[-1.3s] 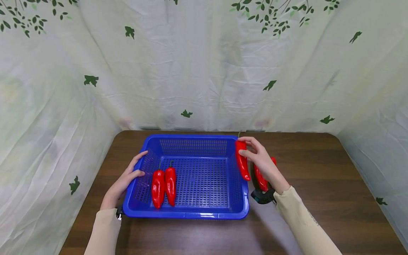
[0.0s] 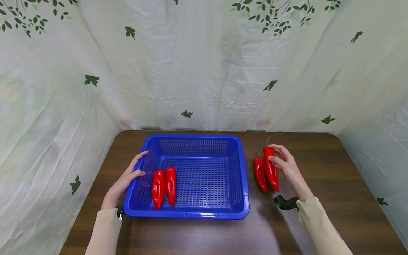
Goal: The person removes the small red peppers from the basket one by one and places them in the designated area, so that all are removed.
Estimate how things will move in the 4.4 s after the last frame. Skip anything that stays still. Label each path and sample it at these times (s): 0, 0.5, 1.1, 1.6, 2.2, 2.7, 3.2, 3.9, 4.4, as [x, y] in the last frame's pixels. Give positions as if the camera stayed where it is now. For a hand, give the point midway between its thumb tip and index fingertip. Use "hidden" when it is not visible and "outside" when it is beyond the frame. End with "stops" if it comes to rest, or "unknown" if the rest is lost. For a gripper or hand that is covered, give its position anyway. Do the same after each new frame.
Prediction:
small red pepper: [270, 166] [279, 167] [283, 170] stops
right hand: [263, 150] [273, 151] [278, 156] [278, 158] [276, 159] [279, 159] [274, 151] [247, 147] [229, 148]

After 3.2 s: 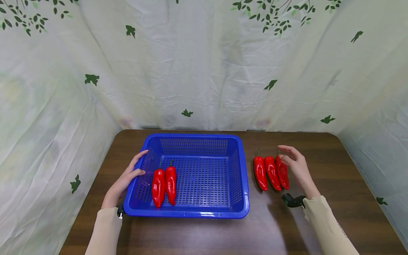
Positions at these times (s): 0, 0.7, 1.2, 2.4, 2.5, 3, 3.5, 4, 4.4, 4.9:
right hand: [274, 150] [247, 146] [229, 148] [190, 157] [188, 158] [180, 162] [172, 167] [165, 172] [162, 174] [163, 174]

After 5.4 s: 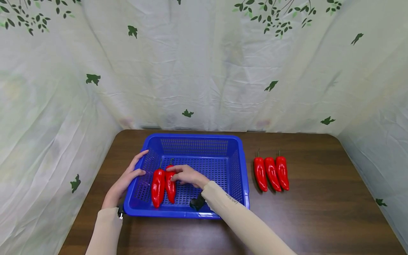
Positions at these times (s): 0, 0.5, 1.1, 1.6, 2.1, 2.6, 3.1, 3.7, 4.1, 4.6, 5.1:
small red pepper: [171, 183] [172, 180] [176, 174] [187, 167] [195, 162] [203, 159] [214, 159] [227, 159] [235, 158] [248, 159] [259, 164]
right hand: [163, 175] [165, 171] [167, 164] [177, 156] [186, 151] [196, 147] [207, 146] [220, 146] [229, 145] [243, 147] [254, 151]

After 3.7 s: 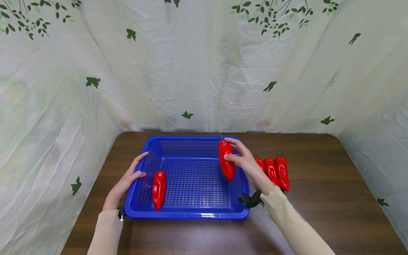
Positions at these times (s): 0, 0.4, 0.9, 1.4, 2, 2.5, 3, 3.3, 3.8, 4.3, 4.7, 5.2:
small red pepper: [226, 159] [235, 159] [247, 160] [259, 164] [269, 166] [283, 166] [290, 167] [294, 168] [296, 172] [295, 174] stops
right hand: [219, 147] [228, 146] [242, 147] [254, 151] [264, 152] [277, 152] [285, 153] [288, 154] [291, 158] [289, 161] stops

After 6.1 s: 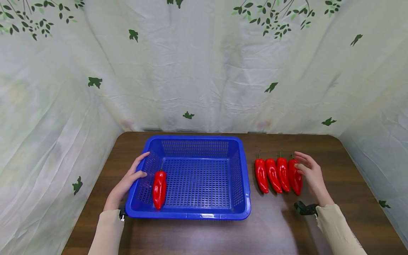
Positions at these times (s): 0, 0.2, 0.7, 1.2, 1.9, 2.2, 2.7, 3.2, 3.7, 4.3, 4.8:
right hand: [290, 157] [285, 155] [269, 152] [250, 153] [226, 154] [216, 152] [201, 158] [189, 160] [179, 164] [170, 167] [163, 173]

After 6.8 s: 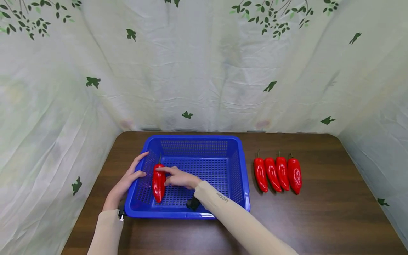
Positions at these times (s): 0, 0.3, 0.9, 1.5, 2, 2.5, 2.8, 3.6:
small red pepper: [159, 183] [159, 184] [159, 186] [161, 185] [163, 180] [170, 173] [175, 169] [181, 163]
right hand: [155, 177] [156, 176] [155, 179] [156, 178] [156, 173] [162, 167] [167, 163] [173, 156]

